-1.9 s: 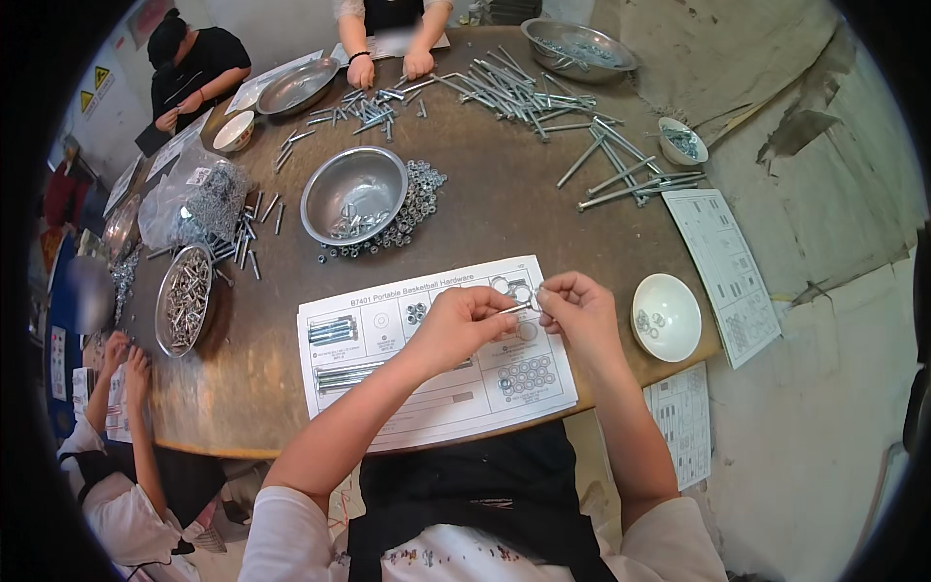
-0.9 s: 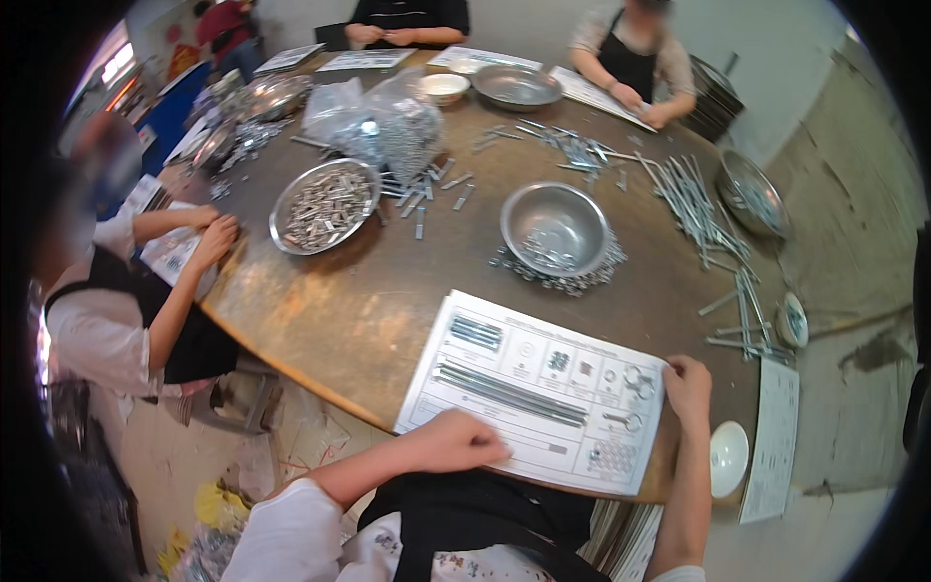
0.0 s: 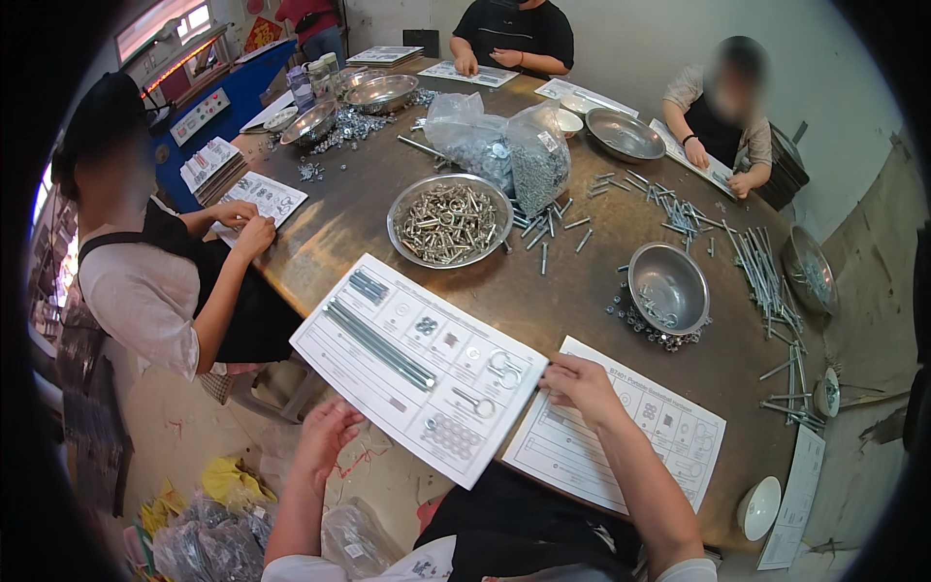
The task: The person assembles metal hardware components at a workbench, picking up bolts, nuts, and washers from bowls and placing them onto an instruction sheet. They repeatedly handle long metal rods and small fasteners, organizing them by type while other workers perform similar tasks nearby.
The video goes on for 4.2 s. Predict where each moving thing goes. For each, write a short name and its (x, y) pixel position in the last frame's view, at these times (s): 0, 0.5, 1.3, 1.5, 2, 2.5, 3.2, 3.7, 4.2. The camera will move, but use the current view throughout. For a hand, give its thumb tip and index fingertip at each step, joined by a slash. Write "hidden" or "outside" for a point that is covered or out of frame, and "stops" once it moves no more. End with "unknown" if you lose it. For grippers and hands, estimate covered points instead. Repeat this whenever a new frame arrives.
metal pin with ring: (476, 403) hidden hidden hidden hidden (443, 349) (443, 349) hidden hidden
printed hardware sheet: (419, 367) (382, 316) (443, 318) stops
bunch of long bolts: (788, 410) (788, 410) (781, 409) (779, 406) (788, 392) (633, 445) (616, 445) (603, 454) (599, 448)
left hand: (341, 402)/(352, 399) (270, 328)/(287, 324) (507, 374)/(499, 366) (518, 398)/(507, 387) (470, 491)/(462, 473) (562, 410)/(563, 374) (574, 453)/(584, 396) (559, 450)/(575, 417) (560, 443)/(568, 432)
right hand: (546, 375)/(544, 361) (462, 334)/(456, 316) (789, 413)/(794, 398) (786, 408)/(785, 404) (797, 390)/(799, 388) (645, 450)/(649, 450) (580, 438)/(596, 391) (615, 503)/(628, 486) (576, 502)/(590, 488)

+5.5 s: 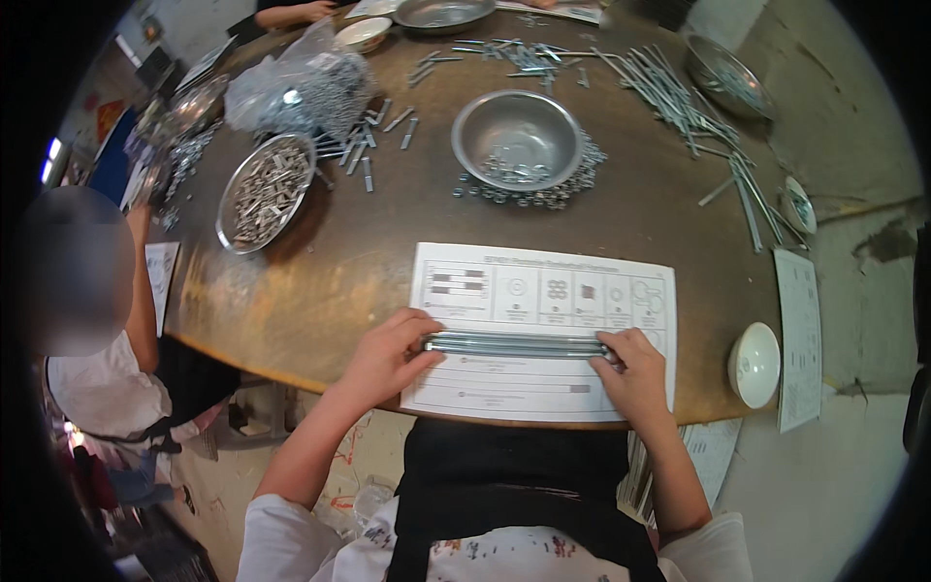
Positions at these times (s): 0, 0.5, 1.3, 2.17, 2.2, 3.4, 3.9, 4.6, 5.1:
bunch of short bolts: (375, 145) (375, 145) (392, 173) (395, 207) (401, 205) (473, 272) (474, 274) (468, 279) (458, 283)
left hand: (440, 359)/(437, 329) (378, 193)/(346, 170) (392, 183)/(387, 185) (372, 204)/(370, 189) (377, 203)/(377, 186) (449, 261)/(442, 266) (476, 254)/(471, 249) (446, 306)/(450, 268) (445, 301)/(450, 275)
right hand: (595, 362)/(602, 338) (618, 333)/(624, 305) (415, 190)/(407, 174) (440, 217)/(448, 210) (448, 226)/(456, 218) (511, 277)/(513, 272) (466, 321)/(461, 316) (515, 315)/(522, 270) (492, 305)/(493, 278)

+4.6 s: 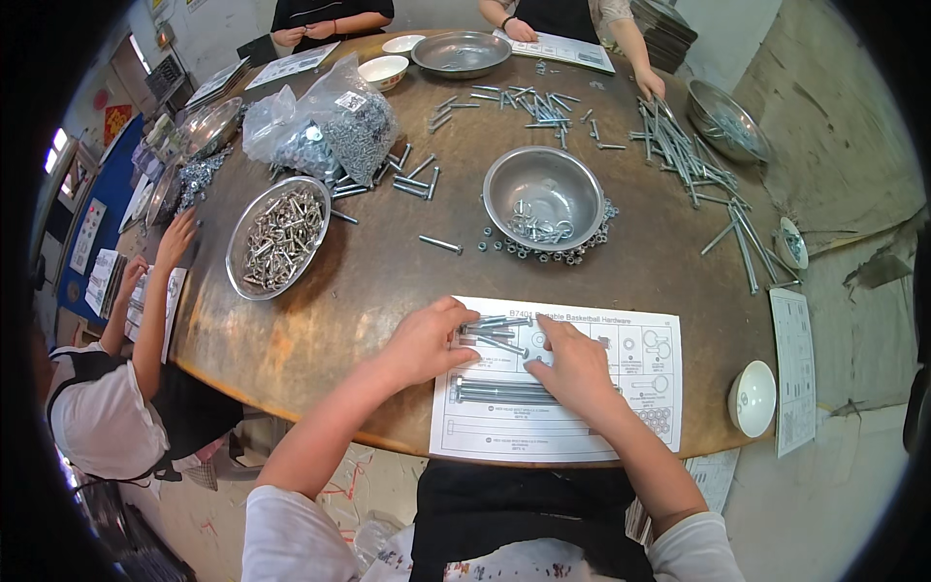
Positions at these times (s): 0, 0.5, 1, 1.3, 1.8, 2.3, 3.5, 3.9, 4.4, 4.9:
small pin with ring: hidden hidden hidden (548, 208) (600, 237) (659, 335) (661, 350) stops
small pin with ring: hidden hidden hidden hidden hidden hidden (640, 239) (684, 300) (657, 331) (656, 335)
left hand: (471, 356)/(475, 320) (470, 352)/(475, 327) (472, 350)/(478, 327) (480, 308)/(480, 291) (581, 267)/(586, 232) (643, 339)/(640, 334) (633, 214)/(631, 224) (683, 282)/(677, 297) (645, 329)/(643, 323) (634, 342)/(641, 337)
right hand: (535, 364)/(542, 322) (513, 355)/(514, 329) (528, 336)/(529, 317) (573, 219)/(569, 219) (605, 230)/(593, 227) (665, 332)/(658, 329) (659, 277)/(642, 275) (688, 291)/(671, 301) (660, 332)/(655, 329) (669, 342)/(665, 338)

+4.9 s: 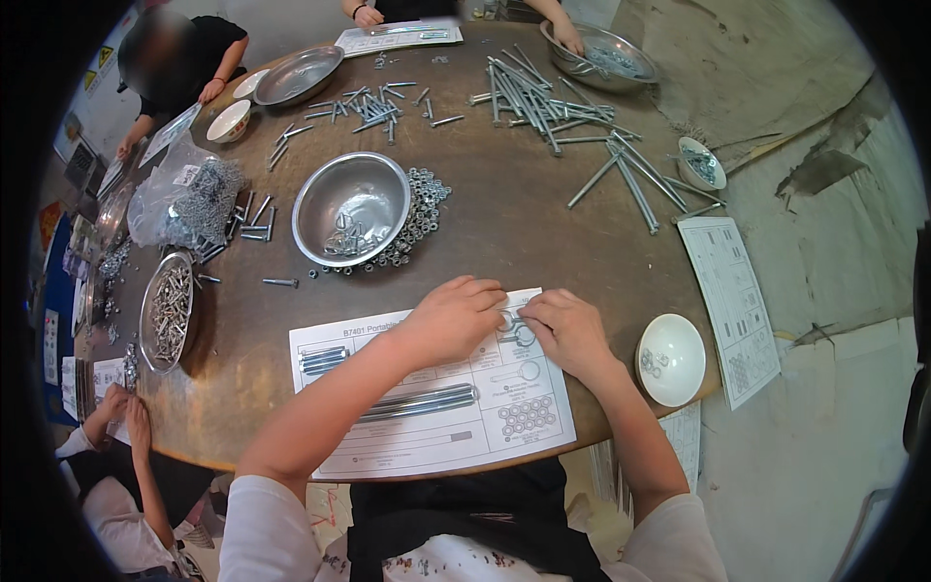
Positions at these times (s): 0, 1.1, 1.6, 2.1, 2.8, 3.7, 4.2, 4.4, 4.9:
handful of steel nuts: hidden (375, 264) (375, 264) (387, 262) (403, 339) (413, 347) stops
left hand: (488, 330)/(498, 322) (275, 373)/(280, 366) (369, 294)/(368, 270) (388, 274)/(382, 266) (399, 339)/(396, 330) (407, 362)/(409, 336) (286, 431)/(284, 413) (312, 469)/(308, 450) (174, 324)/(173, 319)
right hand: (534, 320)/(528, 316) (495, 335)/(497, 332) (417, 267)/(416, 253) (406, 270)/(412, 263) (424, 350)/(421, 338) (455, 341)/(460, 314) (583, 359)/(581, 334) (568, 323)/(561, 299) (572, 302)/(564, 278)

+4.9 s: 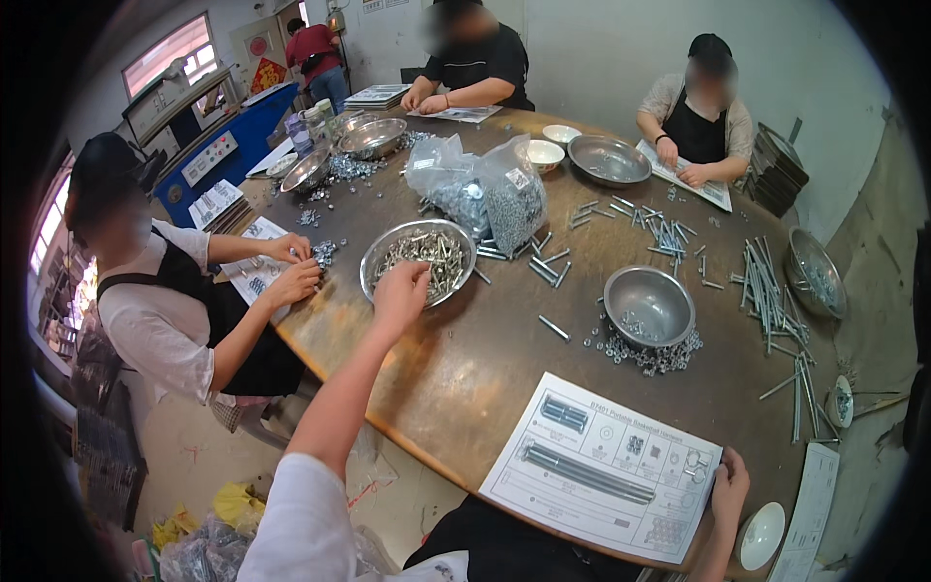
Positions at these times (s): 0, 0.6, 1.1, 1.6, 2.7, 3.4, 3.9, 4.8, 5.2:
printed hardware sheet: (604, 469) (604, 469) (604, 469) (604, 469) (604, 470) (585, 473) (489, 448) (365, 354) (358, 349)
bunch of long bolts: (588, 473) (588, 473) (588, 473) (588, 473) (588, 473) (563, 475) (456, 443) (326, 331) (337, 335)
bunch of short bolts: (563, 413) (563, 413) (563, 413) (563, 413) (563, 413) (544, 411) (434, 380) (327, 288) (333, 288)
small pin with ring: (697, 473) (697, 473) (697, 473) (697, 473) (697, 473) (679, 488) (589, 456) (414, 358) hidden
small pin with ring: (697, 458) (697, 458) (697, 458) (697, 458) (697, 458) (682, 473) (590, 440) (426, 347) hidden
handful of steel nuts: (636, 444) (636, 444) (636, 444) (636, 444) (636, 444) (615, 451) (510, 418) (367, 317) (368, 317)
metal pin with ring: (423, 271) (518, 305) (668, 453) (672, 492) (672, 498) (658, 512) (576, 483) (406, 381) hidden
left hand: (428, 275)/(425, 269) (517, 267)/(519, 286) (708, 433)/(695, 452) (664, 498)/(668, 491) (532, 465)/(532, 454) (448, 482)/(447, 478) (356, 449)/(353, 446) (272, 333)/(272, 330) (396, 412)/(402, 395)
right hand: (723, 469)/(728, 449) (695, 434)/(701, 405) (698, 445)/(696, 434) (691, 506)/(690, 501) (717, 455)/(717, 446) (706, 472)/(706, 462) (626, 436)/(627, 429) (454, 358)/(455, 343) (621, 396)/(636, 374)

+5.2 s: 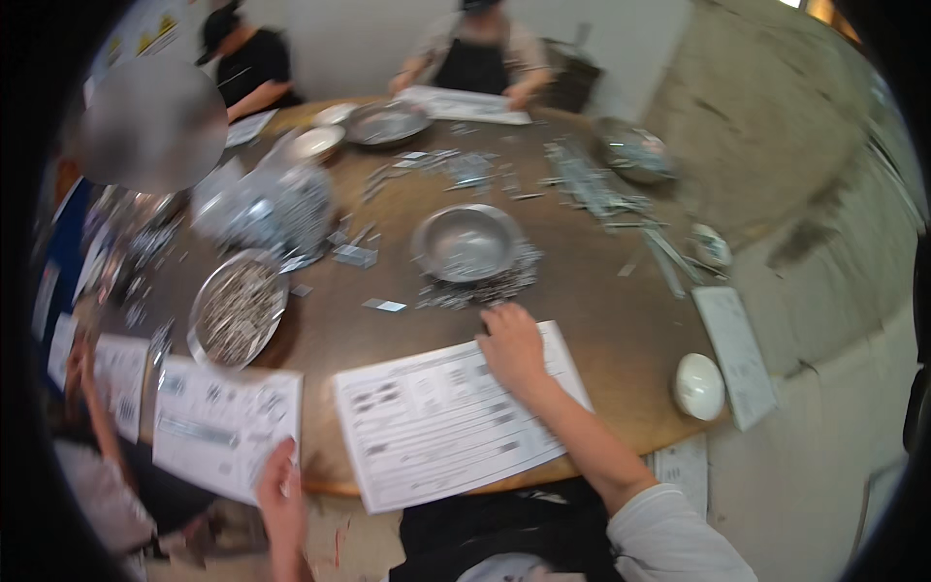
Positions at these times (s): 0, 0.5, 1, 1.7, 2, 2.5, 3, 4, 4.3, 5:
bunch of long bolts: (659, 262) (659, 262) (649, 250) (618, 296) (571, 347) (506, 416) (507, 422) (500, 428) (503, 428) (490, 433)
left hand: (294, 469)/(289, 449) (415, 453)/(400, 421) (431, 432)/(428, 413) (498, 412)/(487, 384) (551, 418)/(551, 424) (463, 444)/(440, 436) (452, 446)/(436, 420) (437, 445)/(431, 418) (431, 438)/(431, 416) (349, 276)/(352, 271)
right hand: (481, 339)/(484, 313) (628, 313)/(630, 305) (639, 263)/(653, 263) (602, 284)/(595, 283) (574, 340)/(555, 331) (557, 398)/(551, 385) (581, 404)/(581, 394) (568, 434)/(570, 414) (572, 433)/(572, 415) (394, 318)/(390, 310)

